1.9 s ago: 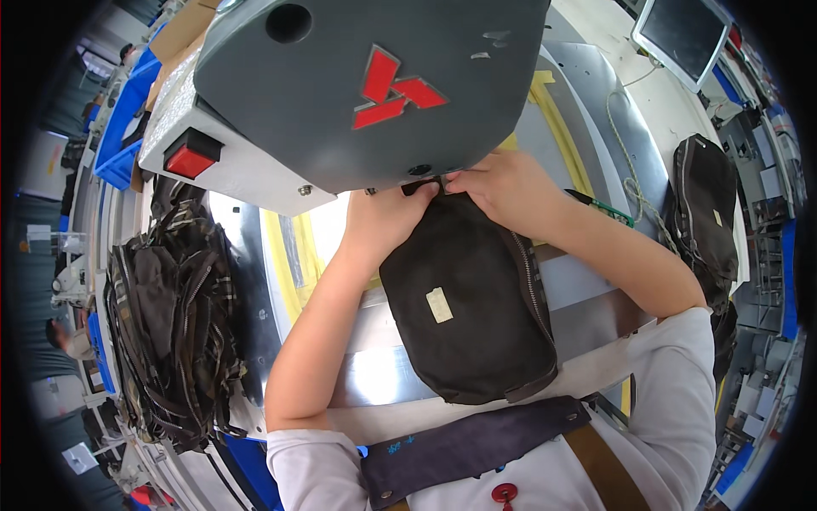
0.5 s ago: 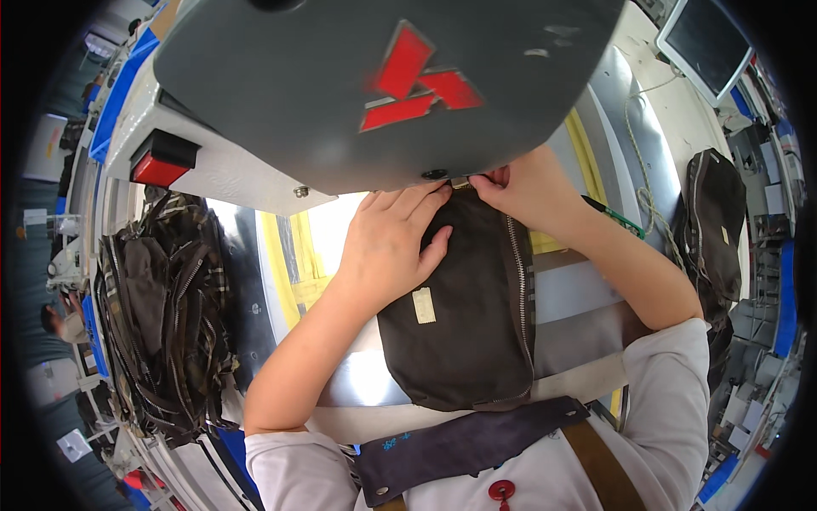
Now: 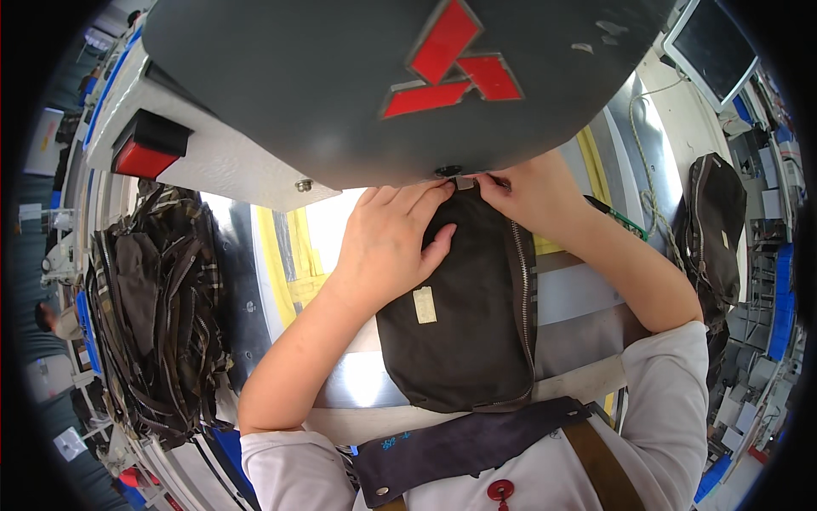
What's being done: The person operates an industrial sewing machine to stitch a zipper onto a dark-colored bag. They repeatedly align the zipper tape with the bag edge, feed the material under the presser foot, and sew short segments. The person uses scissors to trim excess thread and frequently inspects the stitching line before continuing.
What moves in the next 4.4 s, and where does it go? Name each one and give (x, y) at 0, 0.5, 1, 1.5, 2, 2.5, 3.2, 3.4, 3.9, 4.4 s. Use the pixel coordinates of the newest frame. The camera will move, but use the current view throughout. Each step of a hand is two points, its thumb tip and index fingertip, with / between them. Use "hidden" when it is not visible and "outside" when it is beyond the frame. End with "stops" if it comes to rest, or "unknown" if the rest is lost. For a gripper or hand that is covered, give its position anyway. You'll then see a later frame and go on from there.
dark zippered bag panel with cream label: (460, 304) (457, 304) (458, 304) (459, 298) (458, 290) (459, 291) (464, 302) (465, 293) (471, 281) (471, 279)
left hand: (440, 229)/(444, 193) (439, 229)/(447, 191) (439, 231)/(444, 190) (434, 229)/(437, 189) (431, 213)/(431, 178) (432, 216)/(434, 178) (447, 229)/(447, 193) (449, 224)/(446, 189) (452, 214)/(444, 180) (453, 206)/(444, 177)
right hand: (487, 179)/(476, 170) (487, 194)/(472, 179) (488, 202)/(470, 182) (487, 194)/(471, 176) (485, 181)/(469, 167) (485, 184)/(466, 167) (494, 200)/(471, 180) (497, 192)/(475, 174) (500, 176)/(476, 163) (500, 171)/(479, 161)

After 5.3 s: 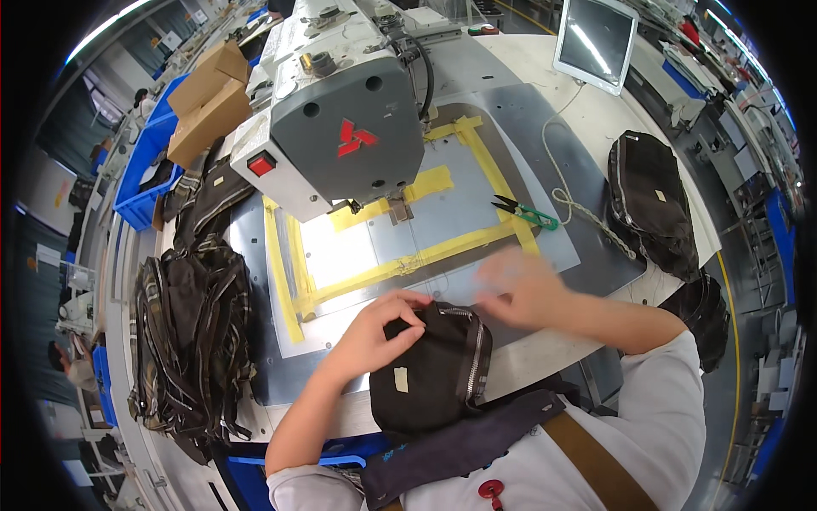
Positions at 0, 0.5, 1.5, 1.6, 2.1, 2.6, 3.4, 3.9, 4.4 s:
dark zippered bag panel with cream label: (430, 367) (429, 365) (429, 360) (431, 360) (437, 364) (433, 355) (429, 349) (431, 346) (460, 323)
green thread snips: (526, 213) (461, 244) (522, 192) stops
left hand: (419, 327)/(416, 327) (429, 311)/(429, 297) (420, 298)/(421, 276) (422, 298)/(419, 277) (428, 320)/(430, 320) (425, 294)/(415, 276) (407, 284)/(393, 271) (414, 306)/(396, 259) (413, 260)/(406, 243)
right hand: (488, 286)/(486, 269) (465, 252)/(473, 235) (472, 295)/(470, 280) (469, 307)/(465, 289) (472, 313)/(461, 305) (446, 300)/(445, 288) (433, 294)/(427, 272) (438, 294)/(423, 273) (438, 253)/(429, 236)

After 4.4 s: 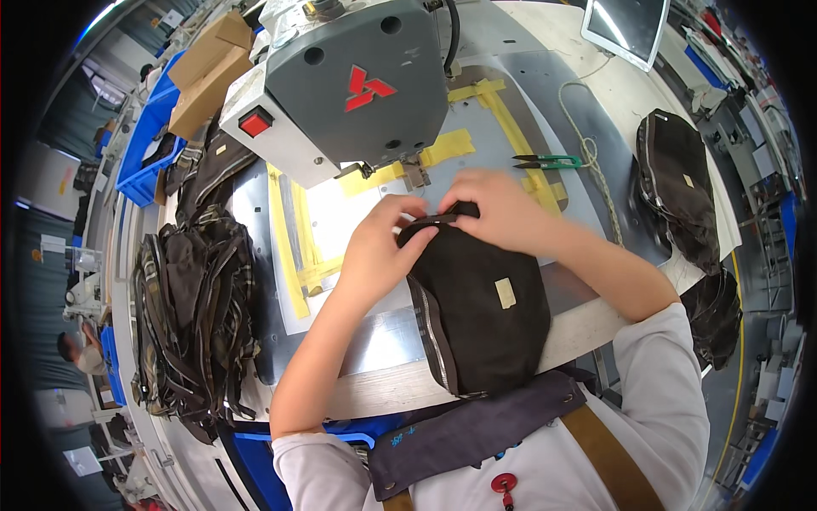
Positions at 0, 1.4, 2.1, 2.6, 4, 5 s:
left hand: (426, 232)/(419, 213) (416, 229)/(415, 229) (429, 240)/(427, 229) (427, 246)/(428, 234) (425, 249)/(425, 235) (433, 245)/(426, 238)
right hand: (454, 224)/(445, 205) (446, 239)/(443, 234) (454, 234)/(453, 227) (451, 243)/(451, 234) (446, 228)/(450, 222) (441, 246)/(439, 233)

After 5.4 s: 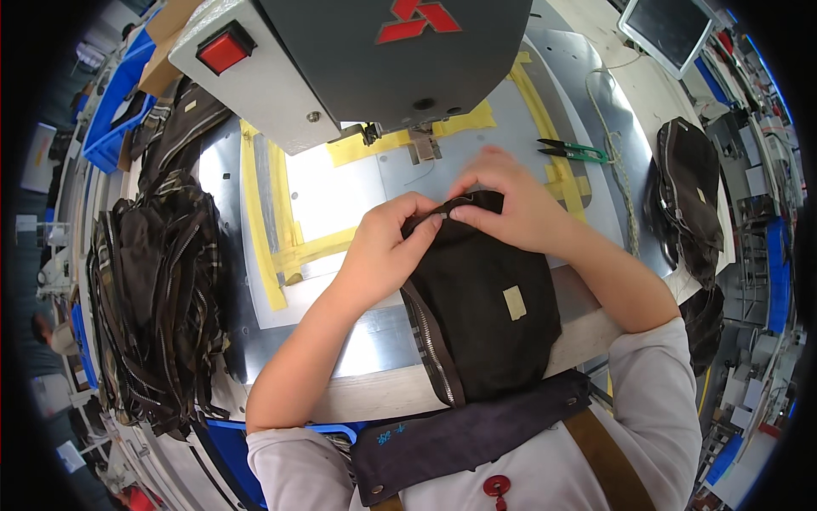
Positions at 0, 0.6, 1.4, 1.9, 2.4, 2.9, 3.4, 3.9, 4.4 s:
right hand: (463, 222)/(457, 202) (466, 219)/(469, 209) (469, 245)/(466, 238) (457, 227)/(461, 215) (456, 223)/(460, 211) (455, 219)/(457, 207) (451, 217)/(451, 209) (456, 219)/(456, 211) (454, 215)/(458, 211)

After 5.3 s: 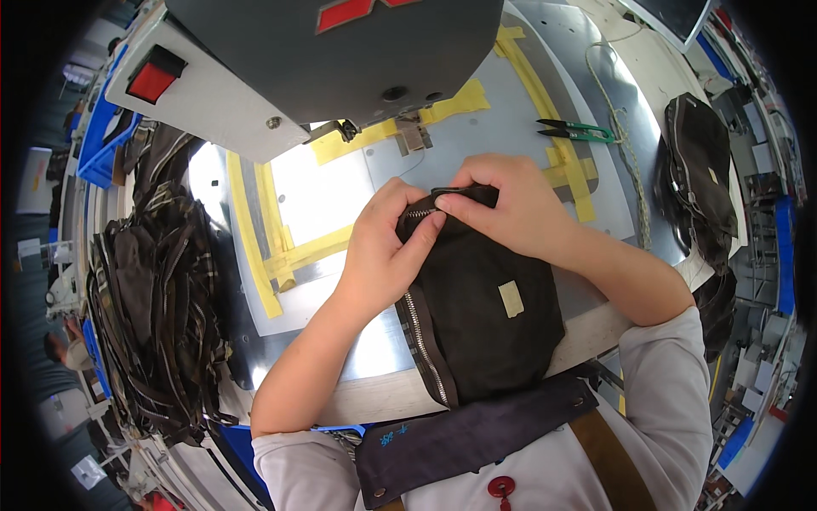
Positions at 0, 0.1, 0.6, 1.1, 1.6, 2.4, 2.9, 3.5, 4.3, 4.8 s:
dark zippered bag panel with cream label: (479, 301) (478, 300) (472, 265) (471, 236) (473, 247) (476, 246) (483, 245) (484, 246) (482, 249) (482, 254)
left hand: (437, 219)/(427, 211) (433, 217)/(423, 210) (394, 165)/(387, 166) (389, 140)/(383, 138) (386, 164)/(410, 148) (383, 175)/(408, 152) (412, 173)/(417, 150) (412, 180)/(426, 147) stops
right hand: (444, 205)/(455, 192) (445, 202)/(452, 189) (429, 155)/(440, 143) (427, 130)/(426, 122) (424, 140)/(426, 129) (427, 132)/(435, 123) (422, 126)/(432, 117) (427, 132)/(438, 117) (441, 148)/(436, 138) (448, 152)/(437, 137)

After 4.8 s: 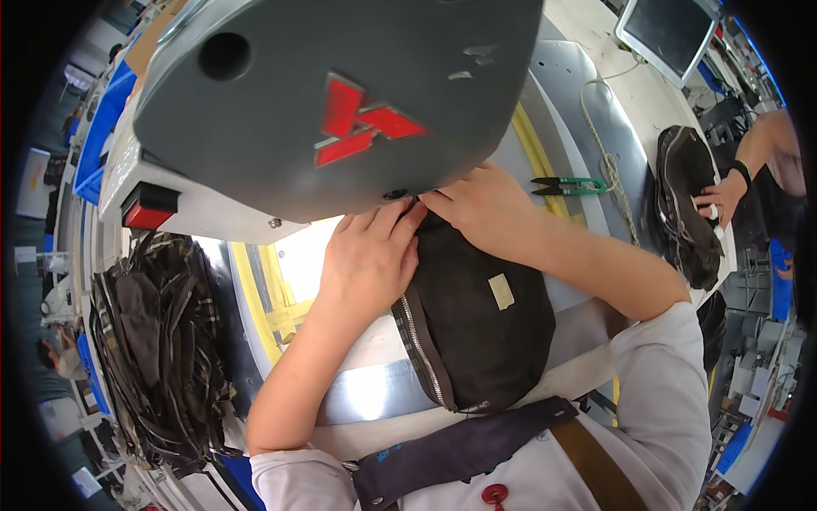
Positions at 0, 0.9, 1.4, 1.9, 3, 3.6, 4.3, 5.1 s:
left hand: (408, 239)/(422, 207) (390, 235)/(400, 206) (383, 242)/(405, 208) (388, 247)/(407, 208) (389, 245)/(410, 212) (389, 242)/(409, 212) (389, 239)/(408, 208) (386, 229)/(402, 202)

